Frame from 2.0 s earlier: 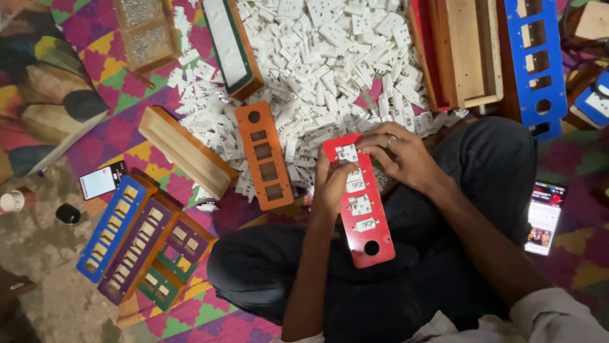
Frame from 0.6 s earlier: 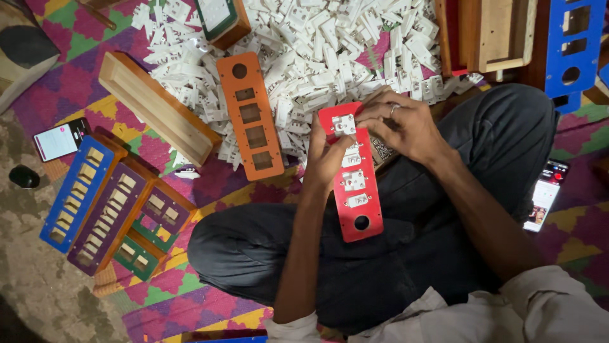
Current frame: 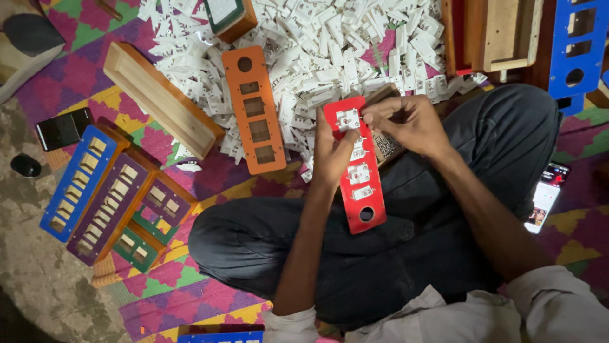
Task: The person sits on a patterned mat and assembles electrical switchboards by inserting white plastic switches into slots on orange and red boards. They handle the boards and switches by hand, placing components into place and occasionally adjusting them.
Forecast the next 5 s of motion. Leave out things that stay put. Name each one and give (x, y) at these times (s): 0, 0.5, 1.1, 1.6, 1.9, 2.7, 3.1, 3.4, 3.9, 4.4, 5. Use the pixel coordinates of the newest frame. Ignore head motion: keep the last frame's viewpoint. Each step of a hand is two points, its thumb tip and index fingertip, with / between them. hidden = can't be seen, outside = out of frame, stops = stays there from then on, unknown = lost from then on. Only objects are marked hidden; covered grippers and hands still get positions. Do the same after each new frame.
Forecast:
red switchboard faceplate: (355, 166) (354, 165) (353, 170) (352, 160) (397, 106) (406, 28) outside hidden hidden hidden hidden
orange switchboard faceplate: (254, 110) (254, 110) (254, 110) (254, 110) (254, 110) (254, 110) (254, 110) (259, 102) (352, 87) (361, 124) (244, 101)
long wooden switchboard box: (256, 112) (256, 112) (256, 112) (256, 112) (256, 112) (256, 112) (256, 112) (260, 105) (354, 93) (362, 129) (243, 106)
varnished orange-brown wooden box: hidden hidden hidden hidden hidden (386, 56) outside hidden hidden hidden hidden
left hand: (355, 130)/(343, 104) (355, 128)/(343, 104) (347, 131)/(342, 108) (338, 122)/(324, 100) (328, 102)/(307, 84) (343, 107)/(342, 102) (310, 107)/(280, 95) (283, 126)/(234, 117) (336, 143)/(316, 96) (343, 157)/(336, 107) (273, 131)/(220, 115)
right hand: (370, 118)/(366, 114) (370, 120)/(365, 116) (357, 136)/(357, 119) (369, 130)/(369, 95) (413, 95)/(385, 110) (402, 77)/(426, 30) outside (379, 67)/(379, 54) (367, 109)/(372, 56) (367, 148)/(348, 102) (407, 58)/(419, 37)

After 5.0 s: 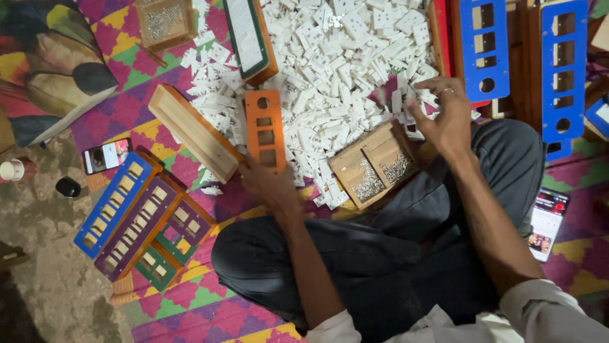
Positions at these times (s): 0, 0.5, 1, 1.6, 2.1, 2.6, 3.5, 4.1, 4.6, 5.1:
orange switchboard faceplate: (265, 135) (266, 119) (307, 107) (318, 102) (323, 104) (336, 92) (346, 90) (305, 96) (306, 94) (334, 94)
white plastic socket: hidden hidden (357, 105) (339, 149) (342, 145) (353, 146) (353, 150) (335, 140) (330, 144) (345, 147)
left hand: (289, 162)/(244, 147) (287, 155)/(240, 144) (304, 140)/(305, 135) (329, 141)/(312, 123) (356, 149)/(333, 128) (365, 153)/(354, 135) (367, 157)/(357, 135) (349, 146)/(337, 133) (344, 146)/(329, 130) (352, 151)/(344, 135)
right hand: (410, 102)/(419, 86) (373, 95)/(374, 78) (366, 119)/(365, 105) (367, 155)/(352, 144) (393, 165)/(394, 157) (373, 147)/(364, 139) (379, 141)/(377, 149) (378, 186)/(360, 174) (363, 179)/(361, 170) (360, 144)/(358, 141)

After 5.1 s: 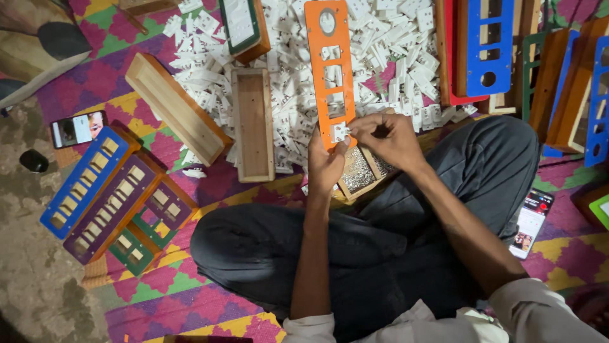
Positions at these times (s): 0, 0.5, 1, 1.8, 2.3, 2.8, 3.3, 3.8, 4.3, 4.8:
orange switchboard faceplate: (332, 75) (320, 86) (326, 79) (327, 89) (327, 85) (332, 89) (346, 74) (336, 73) (327, 76) (315, 82)
right hand: (356, 131)/(353, 128) (351, 146)/(356, 133) (356, 140)/(356, 127) (355, 150)/(356, 120) (355, 146)/(359, 113) (377, 121)/(368, 111) (364, 134)/(355, 129) (373, 122)/(359, 130) (400, 99)/(407, 97) (381, 158)/(387, 150)

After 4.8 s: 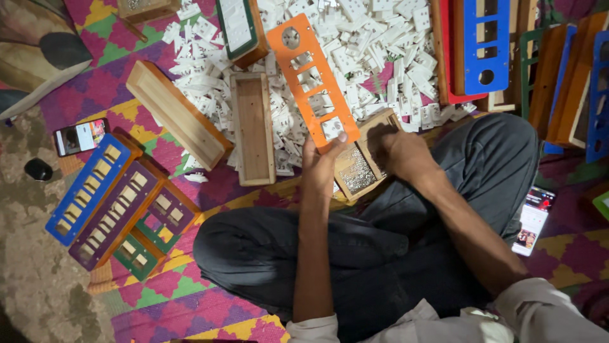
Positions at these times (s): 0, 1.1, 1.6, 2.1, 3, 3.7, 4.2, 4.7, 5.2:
orange switchboard faceplate: (312, 84) (339, 79) (317, 81) (321, 88) (337, 95) (330, 90) (346, 84) (333, 89) (328, 90)
white plastic socket: (332, 128) (351, 135) (336, 129) (338, 129) (344, 130) (340, 129) (349, 134) (341, 131) (337, 129)
left hand: (344, 136)/(333, 123) (363, 145)/(351, 124) (347, 136)/(336, 119) (350, 137)/(338, 120) (352, 136)/(347, 125) (349, 138)/(343, 128) (357, 145)/(353, 130) (350, 140)/(344, 127) (346, 138)/(339, 128)
right hand: (381, 158)/(386, 150) (370, 135)/(363, 124) (370, 176)/(356, 164) (367, 147)/(366, 143) (362, 137)/(366, 126) (355, 146)/(363, 129) (364, 135)/(363, 126) (360, 140)/(360, 127) (357, 146)/(358, 135)

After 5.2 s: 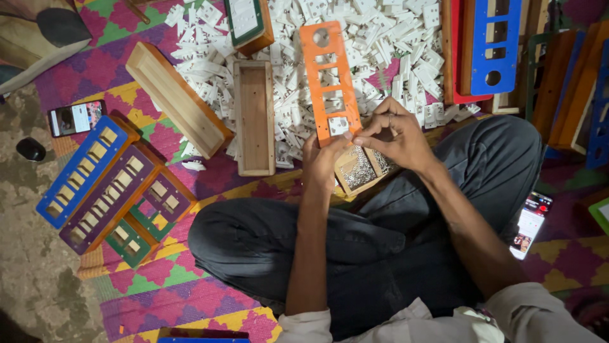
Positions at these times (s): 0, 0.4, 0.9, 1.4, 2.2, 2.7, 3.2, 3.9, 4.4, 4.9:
orange switchboard faceplate: (330, 84) (344, 83) (330, 87) (329, 86) (325, 79) (308, 87) (294, 86) (339, 84) (344, 91) (348, 88)
white plastic socket: (338, 125) (350, 128) (339, 125) (337, 123) (337, 122) (333, 130) (319, 132) (344, 141) (349, 146) (352, 145)
left hand: (346, 134)/(339, 124) (358, 141)/(352, 126) (346, 133)/(340, 124) (347, 132)/(341, 123) (347, 131)/(341, 121) (346, 138)/(331, 113) (327, 122)/(309, 112) (354, 134)/(343, 115) (360, 136)/(350, 117) (361, 137)/(353, 119)
right hand: (357, 143)/(359, 131) (368, 128)/(365, 119) (356, 141)/(356, 127) (352, 144)/(358, 124) (353, 142)/(354, 118) (353, 146)/(352, 129) (334, 73)/(345, 53) (382, 140)/(378, 128) (379, 131)/(380, 123) (370, 129)/(380, 79)

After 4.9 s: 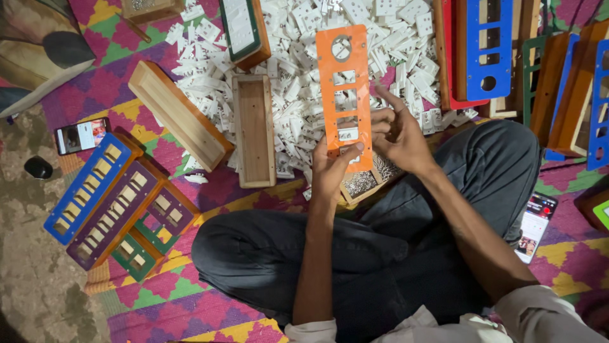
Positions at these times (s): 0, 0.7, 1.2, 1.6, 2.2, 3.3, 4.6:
orange switchboard faceplate: (345, 99) (324, 107) (347, 106) (343, 109) (343, 104) (342, 102) (330, 103)
white plastic socket: (351, 154) (335, 152) (342, 156) (347, 158) (347, 158) (348, 156) (340, 152)
white plastic switch: (347, 134) (330, 132) (347, 135) (344, 135) (344, 136) (345, 135) (335, 130)
left hand: (359, 147)/(351, 128) (344, 140)/(332, 123) (354, 142)/(349, 131) (350, 144)/(347, 130) (351, 147)/(346, 130) (353, 145)/(348, 127) (341, 140)/(336, 124)
right hand: (369, 139)/(376, 90) (367, 179)/(362, 178) (364, 141)/(358, 136) (363, 138)/(361, 130) (361, 140)/(364, 131) (361, 140)/(360, 125) (354, 142)/(356, 133)

